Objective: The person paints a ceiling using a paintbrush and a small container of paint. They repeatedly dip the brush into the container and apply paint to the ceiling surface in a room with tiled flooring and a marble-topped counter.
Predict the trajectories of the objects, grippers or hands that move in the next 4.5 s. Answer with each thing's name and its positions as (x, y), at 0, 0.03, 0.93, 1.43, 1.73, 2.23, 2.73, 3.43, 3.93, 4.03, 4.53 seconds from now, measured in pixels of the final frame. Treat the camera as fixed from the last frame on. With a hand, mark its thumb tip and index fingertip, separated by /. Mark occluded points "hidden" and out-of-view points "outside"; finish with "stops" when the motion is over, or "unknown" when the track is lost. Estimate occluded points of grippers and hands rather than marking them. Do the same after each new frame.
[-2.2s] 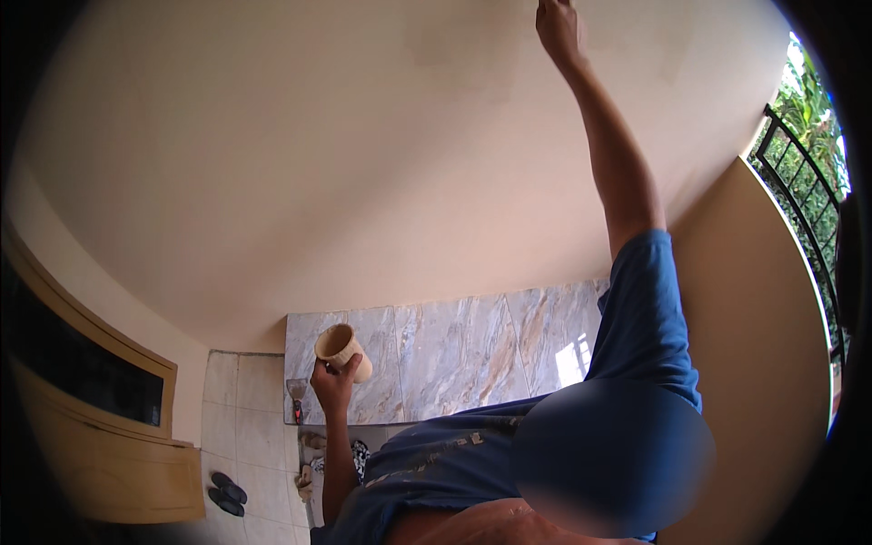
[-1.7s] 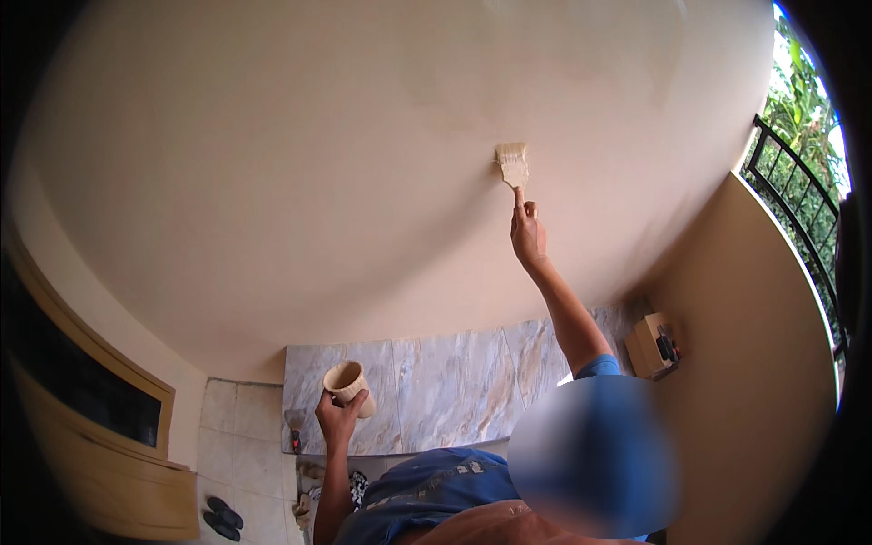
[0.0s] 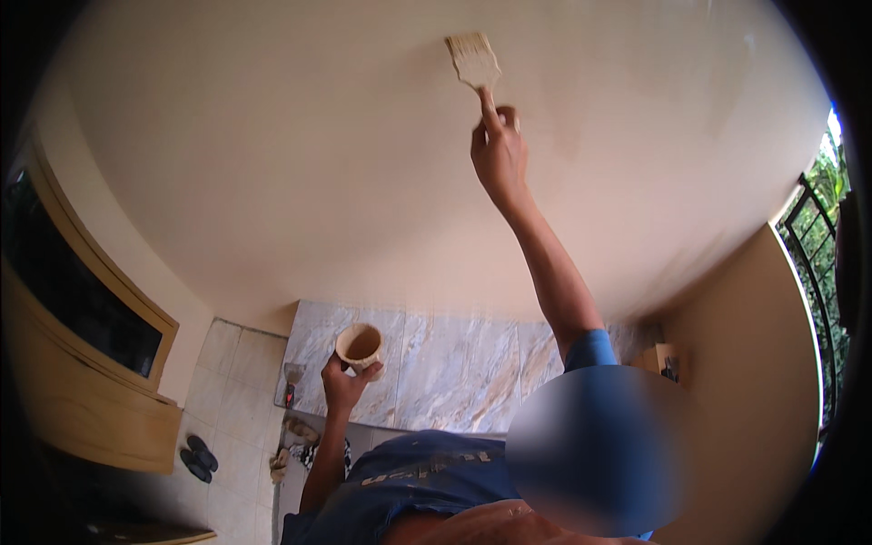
paint-covered paintbrush: (478, 72) (467, 51) (430, 88) (418, 121) outside (430, 101) (439, 197) (435, 173) (432, 153) (433, 183) (422, 249)
small round paint container: (360, 347) (358, 349) (297, 340) (321, 334) (319, 333) (311, 334) (330, 349) (328, 360) (303, 367) (302, 368) (323, 389)
left hand: (379, 364)/(356, 347) (378, 366)/(354, 349) (314, 355)/(296, 339) (335, 352)/(317, 330) (330, 347)/(313, 326) (326, 348)/(308, 327) (344, 365)/(324, 344) (345, 374)/(325, 355) (320, 381)/(300, 365) (319, 382)/(300, 366) (341, 404)/(319, 388)
right hand: (488, 123)/(488, 84) (480, 103)/(479, 64) (435, 140)/(436, 101) (423, 164)/(424, 129) outside (434, 150)/(437, 117) (438, 241)/(441, 211) (451, 92)/(453, 53) (435, 199)/(435, 167) (435, 226)/(435, 195) (432, 279)/(430, 251)

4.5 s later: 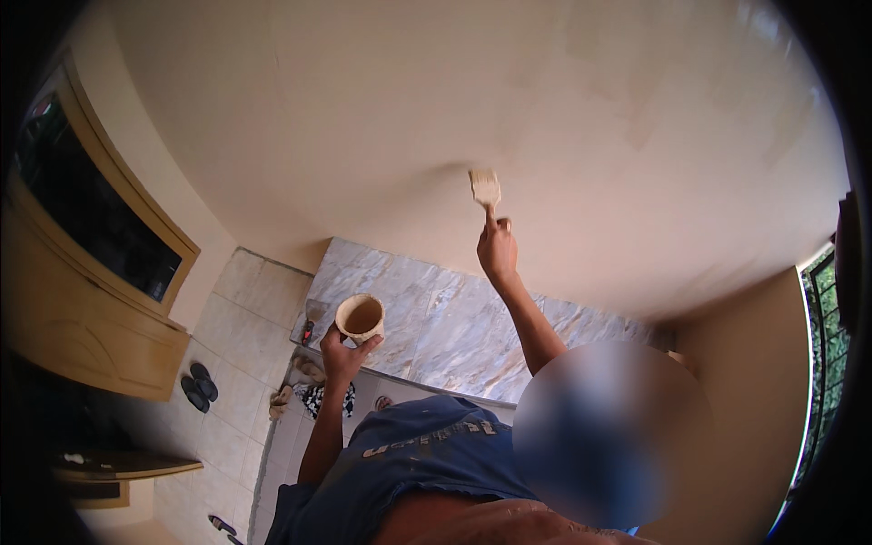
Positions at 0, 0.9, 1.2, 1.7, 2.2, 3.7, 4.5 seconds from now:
paint-covered paintbrush: (486, 195) (456, 100) (438, 157) (454, 56) (462, 76) hidden (521, 114)
small round paint container: (361, 319) (286, 281) (272, 285) (277, 294) (284, 300) (298, 272) (308, 278)
left hand: (377, 337)/(357, 318) (299, 301)/(282, 278) (284, 305)/(266, 279) (288, 314)/(269, 285) (295, 321)/(276, 291) (309, 293)/(295, 266) (320, 298)/(304, 270)
right hand: (490, 226)/(493, 198) (450, 142)/(454, 114) (433, 191)/(438, 165) (455, 102)/(455, 74) (456, 117)/(460, 91) (491, 69)/(495, 75) (514, 152)/(524, 129)

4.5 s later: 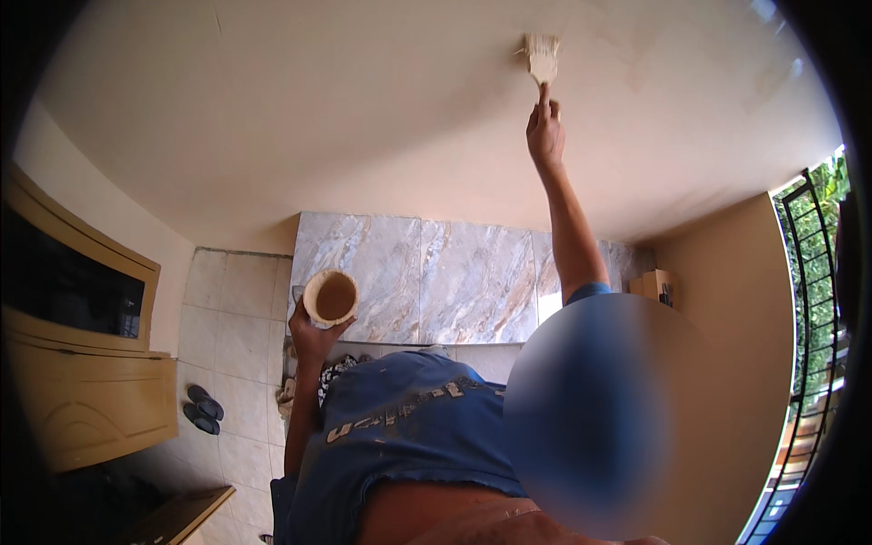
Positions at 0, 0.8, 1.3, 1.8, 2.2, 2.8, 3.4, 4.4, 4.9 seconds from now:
paint-covered paintbrush: (542, 67) (574, 66) (562, 72) (550, 108) (569, 23) (522, 125) (509, 184) (625, 16) (634, 12)
small round paint container: (331, 300) (343, 290) (350, 286) (338, 300) (358, 309) (357, 312) (362, 298) (343, 269) (339, 290)
left hand: (353, 318)/(322, 291) (366, 307)/(338, 282) (374, 304)/(345, 279) (361, 315)/(332, 291) (377, 330)/(344, 299) (379, 331)/(346, 300) (383, 315)/(355, 291) (364, 292)/(338, 261) (362, 310)/(332, 282)
right hand: (536, 108)/(548, 83) (573, 105)/(565, 91) (557, 100)/(549, 92) (545, 141)/(539, 144) (566, 44)/(558, 44) (522, 155)/(518, 152) (511, 198)/(508, 202) (636, 38)/(620, 39) (629, 38)/(613, 33)

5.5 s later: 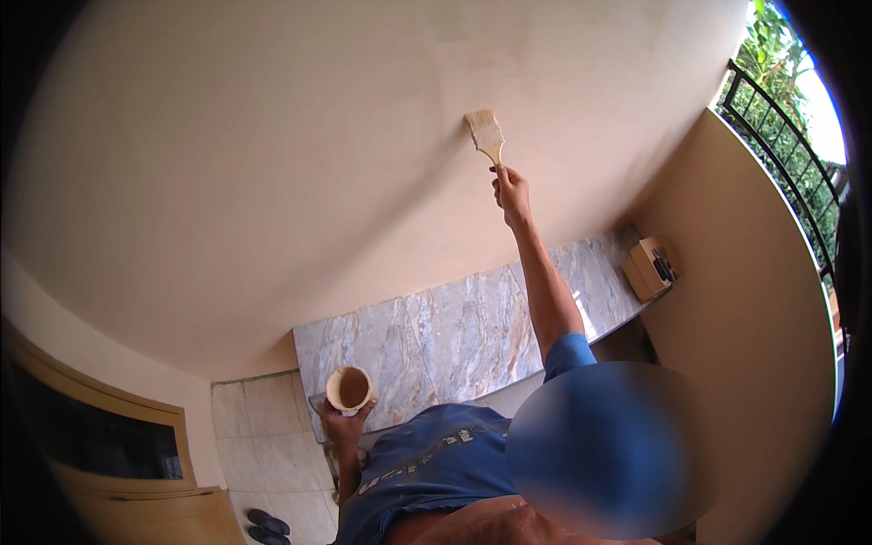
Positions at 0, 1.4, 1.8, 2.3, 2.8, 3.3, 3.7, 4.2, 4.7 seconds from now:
paint-covered paintbrush: (489, 142) (550, 145) (564, 177) outside (573, 11) (557, 167) (626, 47) (600, 106) (586, 170)
small round paint container: (350, 390) (468, 320) (469, 342) (481, 335) (484, 342) (490, 334) (493, 324) (503, 321) (525, 310)
left hand: (369, 403)/(341, 388) (490, 332)/(463, 325) (492, 353)/(462, 340) (504, 346)/(473, 333) (507, 349)/(477, 342) (510, 345)/(484, 333) (515, 333)/(487, 325) (524, 330)/(498, 321) (544, 322)/(519, 312)
right hand: (501, 163)/(491, 168) (553, 184)/(555, 160) (569, 208)/(573, 187) (615, 29)/(624, 6) (574, 55)/(580, 26) (569, 197)/(566, 175) (623, 82)/(631, 63) (598, 137)/(605, 118) (592, 199)/(593, 179)

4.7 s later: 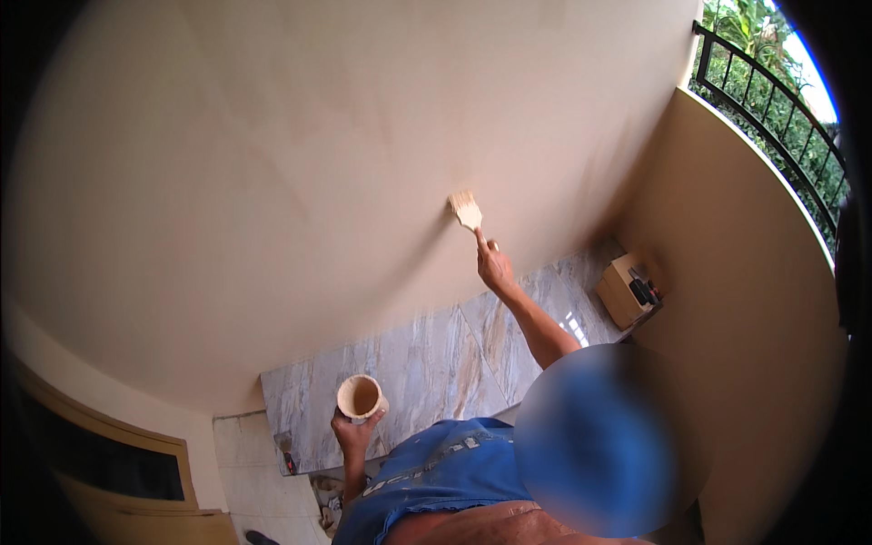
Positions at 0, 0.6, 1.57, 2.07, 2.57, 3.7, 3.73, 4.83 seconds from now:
paint-covered paintbrush: (470, 217) (474, 92) (478, 62) (480, 45) (494, 89) (508, 167) (508, 172) (489, 193)
small round paint container: (361, 398) (356, 394) (338, 395) (344, 400) (351, 389) (383, 386) (385, 386) (399, 408)
left hand: (382, 410)/(357, 398) (379, 405)/(352, 391) (358, 404)/(333, 392) (365, 410)/(340, 399) (372, 402)/(347, 389) (402, 399)/(378, 384) (404, 399)/(380, 384) (420, 415)/(395, 408)
right hand: (483, 251)/(480, 225) (496, 78)/(498, 76) outside (484, 90)/(488, 62) (503, 125)/(502, 109) (523, 189)/(513, 193) (524, 193)/(514, 197) (500, 200)/(493, 208)

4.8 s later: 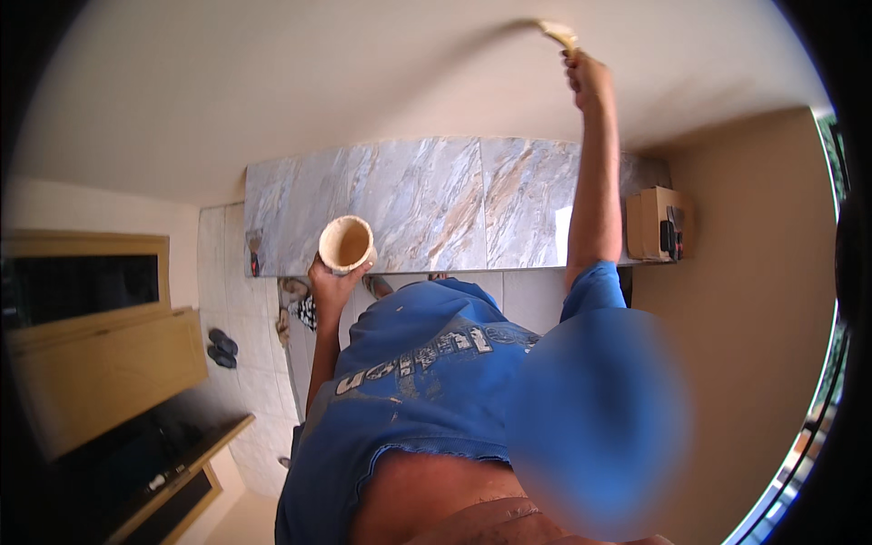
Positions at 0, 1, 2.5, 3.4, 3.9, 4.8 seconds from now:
paint-covered paintbrush: (563, 35) (432, 146) (374, 118) (280, 69) (188, 222) (191, 228)
small round paint container: (347, 245) (252, 267) (235, 252) (218, 241) (210, 230) (207, 232)
left hand: (368, 263)/(342, 244) (269, 279)/(247, 263) (246, 263)/(230, 240) (225, 253)/(213, 230) (217, 242)/(201, 219) (216, 246)/(197, 219)
right hand: (574, 50)/(561, 54) (435, 153)/(431, 160) (376, 125)/(371, 127) (288, 82)/(290, 90) (193, 219)/(198, 214) (195, 224)/(199, 219)

